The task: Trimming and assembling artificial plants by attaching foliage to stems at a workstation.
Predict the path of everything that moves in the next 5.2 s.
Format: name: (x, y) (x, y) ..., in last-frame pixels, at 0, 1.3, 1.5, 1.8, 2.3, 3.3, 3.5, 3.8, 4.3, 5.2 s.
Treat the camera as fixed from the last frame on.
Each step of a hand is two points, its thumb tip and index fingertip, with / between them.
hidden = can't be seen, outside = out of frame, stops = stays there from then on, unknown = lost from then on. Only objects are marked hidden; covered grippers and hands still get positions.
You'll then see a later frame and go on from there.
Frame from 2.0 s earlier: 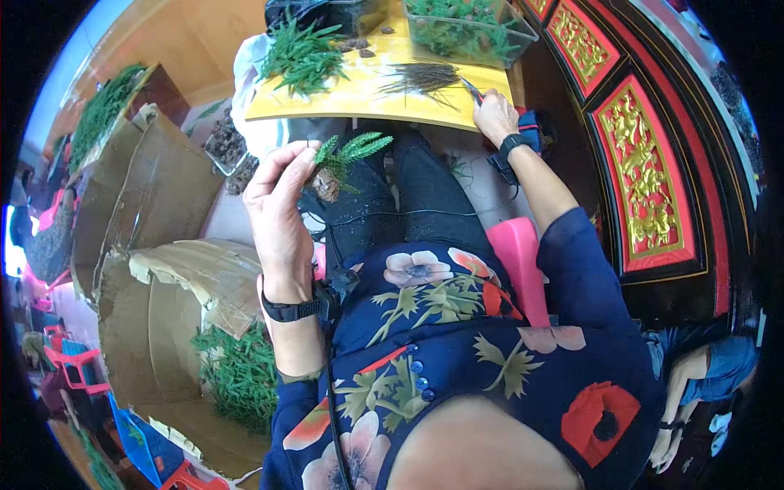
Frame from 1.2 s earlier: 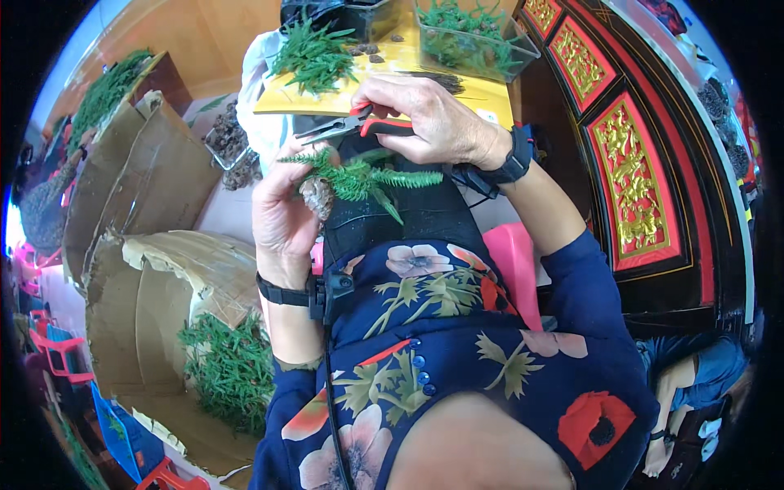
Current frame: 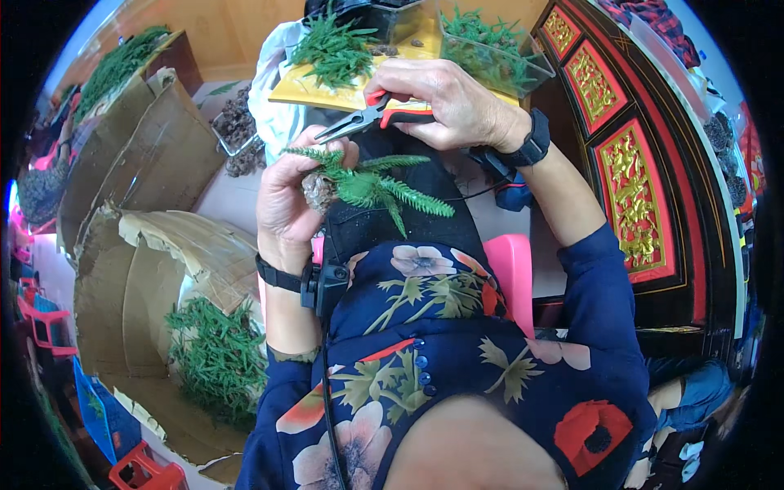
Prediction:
red-and-black needle-nose pliers: (381, 114) (372, 125) (369, 123) (378, 118) (380, 119) (384, 106) (388, 81) (364, 127) (358, 125) (328, 118)
green fir sprig with pine cone: (353, 185) (318, 132) (326, 135) (339, 145) (348, 160) (341, 143) (337, 140) (321, 144) (320, 134) (314, 158)
left hand: (308, 161)/(321, 140) (313, 122)/(314, 119) (317, 124)/(317, 119) (314, 132)/(320, 123) (303, 147)/(318, 126) (326, 132)/(327, 122) (321, 131)/(324, 121) (308, 129)/(310, 121) (304, 126)/(303, 115) (298, 133)/(297, 133)
right hand: (401, 124)/(374, 93) (375, 156)/(389, 144) (377, 151)/(390, 135) (391, 142)/(388, 118) (394, 141)/(378, 113) (400, 115)/(406, 98) (396, 102)/(398, 93) (375, 151)/(388, 133) (368, 147)/(383, 132) (348, 95)/(349, 80)

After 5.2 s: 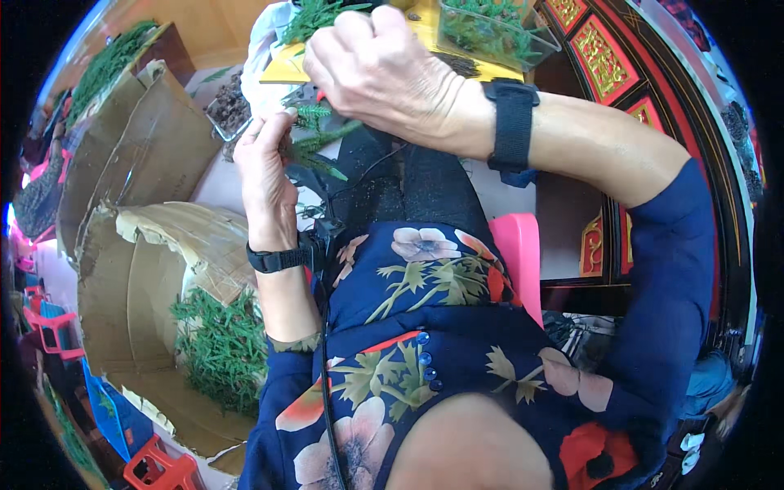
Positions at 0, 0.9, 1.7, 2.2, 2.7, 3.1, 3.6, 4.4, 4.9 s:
red-and-black needle-nose pliers: (320, 96) (346, 96) (352, 103) (369, 99) (374, 103) (372, 98) (380, 93) (515, 51) (514, 92)
green fir sprig with pine cone: (309, 138) (310, 114) (316, 124) (332, 133) (347, 135) (339, 132) (346, 126) hidden hidden
left hand: (290, 114)/(289, 114) (295, 103)/(291, 97) (306, 113)/(296, 102) (316, 126)/(312, 109) (343, 128)/(339, 109) (337, 125)/(330, 108) (340, 125)/(340, 111) (346, 125)/(317, 96) (359, 127)/(333, 98)
right hand: (341, 70)/(341, 54) (387, 114)/(372, 101) (386, 126)/(390, 115) (407, 112)/(394, 92) (412, 116)/(395, 99) (404, 108)/(389, 91) (407, 117)/(406, 106) (494, 34)/(500, 44) (497, 100)/(524, 93)

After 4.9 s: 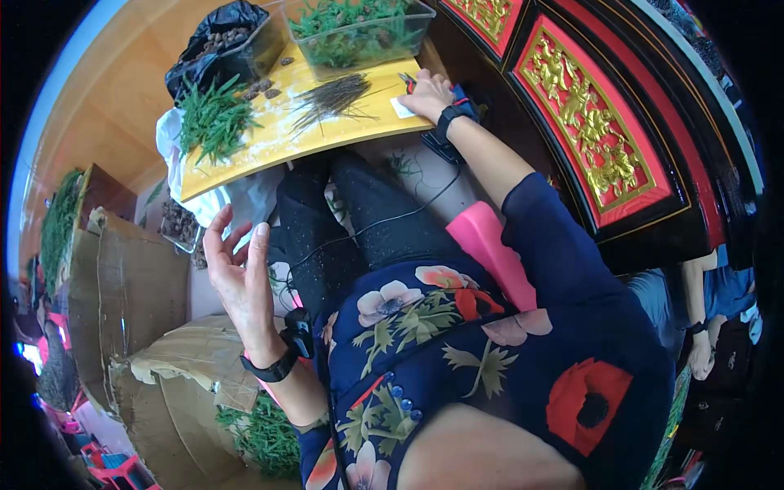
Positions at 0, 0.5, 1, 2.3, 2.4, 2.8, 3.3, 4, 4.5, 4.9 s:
small brown pine cone: (272, 93) (272, 93) (272, 93) (272, 93) (272, 93) (272, 93) (274, 95) (286, 108) (259, 187) (257, 199)
thin brown wire: hidden hidden hidden hidden hidden hidden hidden (312, 92) (278, 182) (282, 202)
left hand: (262, 227)/(229, 209) (272, 226)/(240, 207) (275, 226)/(242, 207) (281, 240)/(255, 225) (286, 241)/(262, 227) (275, 211)/(254, 199) (277, 97)/(270, 86) (271, 110)/(276, 105) (244, 204)/(248, 186) (246, 221)/(244, 192)
right hand: (399, 99)/(423, 76) (366, 104)/(375, 79) (331, 153)/(315, 127) (306, 162)/(307, 158) (307, 163)/(308, 159) (309, 115)/(307, 112) (331, 113)/(332, 108) (334, 94)/(328, 83) (294, 183)/(286, 174) (304, 207)/(299, 197)

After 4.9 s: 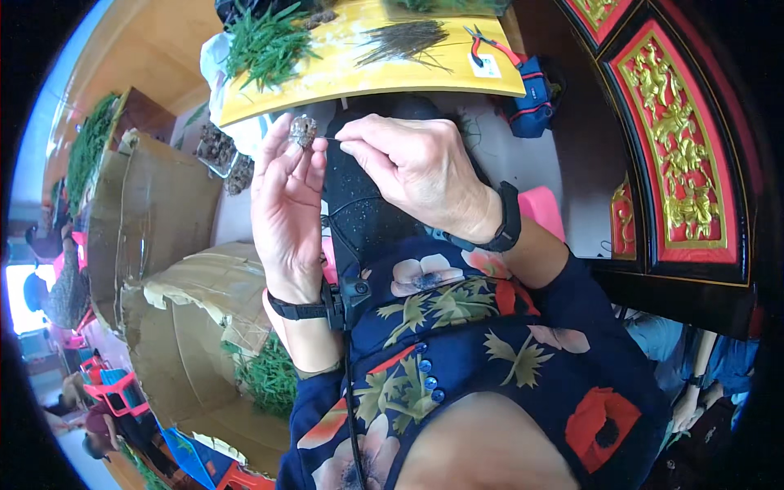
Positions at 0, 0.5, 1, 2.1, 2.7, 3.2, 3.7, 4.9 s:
small brown pine cone: (303, 130) (315, 125) (311, 127) (340, 137) (320, 133) (325, 132) (326, 134) (348, 131)
thin brown wire: (331, 138) (342, 133) (338, 132) (351, 129) (329, 137) (334, 140) (338, 139) (339, 129)
left hand: (285, 154)/(288, 121) (307, 143)/(297, 113) (300, 143)/(286, 114) (319, 138)/(319, 114) (289, 138)/(299, 117) (297, 141)/(305, 119) (297, 140)/(308, 119) (317, 138)/(328, 123)
right hand: (356, 147)/(352, 136) (369, 141)/(368, 132) (369, 142)/(365, 135) (370, 136)/(376, 136) (358, 149)/(369, 148) (354, 159)/(365, 154) (360, 144)/(370, 141) (379, 118)/(382, 118)

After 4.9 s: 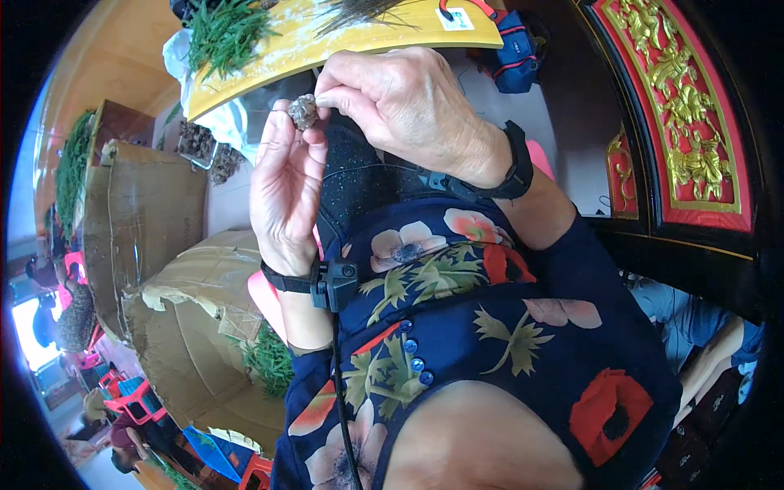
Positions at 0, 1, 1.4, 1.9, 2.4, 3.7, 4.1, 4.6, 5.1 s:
small brown pine cone: (303, 111) (301, 138) (292, 126) (292, 134) (293, 142) (307, 133) (310, 130) (302, 124) (322, 147)
thin brown wire: (294, 110) (285, 134) (291, 118) (291, 115) (292, 111) (307, 117) (311, 120) (319, 124) (328, 129)
left hand: (274, 123)/(284, 106) (270, 141)/(281, 133) (278, 133)/(268, 111) (299, 128)/(279, 103) (283, 130)/(300, 129) (293, 123)/(325, 129) (305, 127)/(328, 132) (311, 120)/(315, 121) (311, 133)/(337, 146)
right hand: (334, 92)/(337, 91) (332, 102)/(324, 86) (313, 127)/(307, 111) (306, 120)/(311, 110) (308, 116)/(307, 116) (329, 113)/(317, 102) (330, 115)/(324, 107) (335, 107)/(335, 94) (344, 123)/(324, 115)

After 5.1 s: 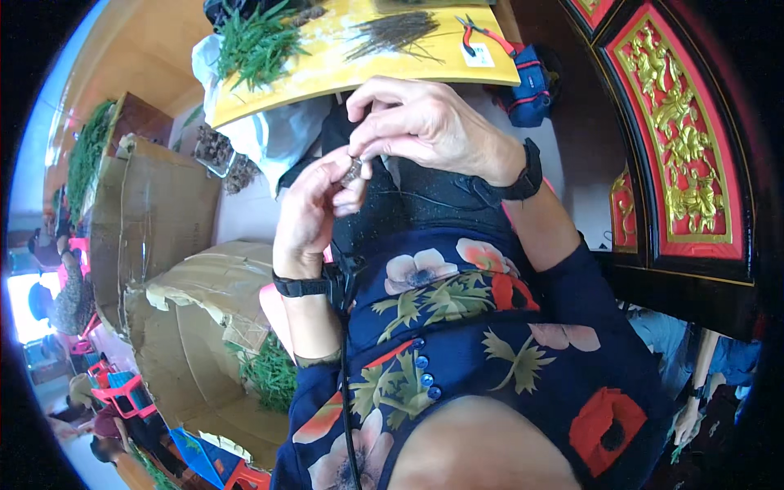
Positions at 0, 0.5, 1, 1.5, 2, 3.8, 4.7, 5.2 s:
small brown pine cone: (352, 170) (352, 149) (369, 142) (384, 136) (381, 152) (373, 163) stops
thin brown wire: (359, 153) (357, 127) (344, 116) (389, 110) (380, 126) (369, 135) stops
bunch of green fir sprigs: (258, 45) (258, 45) (258, 45) (258, 45) (257, 49) (268, 38) (271, 42) (272, 30)
left hand: (342, 155)/(365, 170) (362, 149)/(350, 147) (351, 143)/(335, 138) (216, 62)/(202, 62) (218, 55)/(212, 49) (235, 54)/(236, 48) (249, 48)/(240, 46) (236, 30)/(233, 23)
right hand: (374, 150)/(357, 140) (365, 136)/(370, 132) (355, 126)/(348, 132) (400, 119)/(392, 123) (393, 132)/(386, 139) (379, 143)/(376, 153) stops

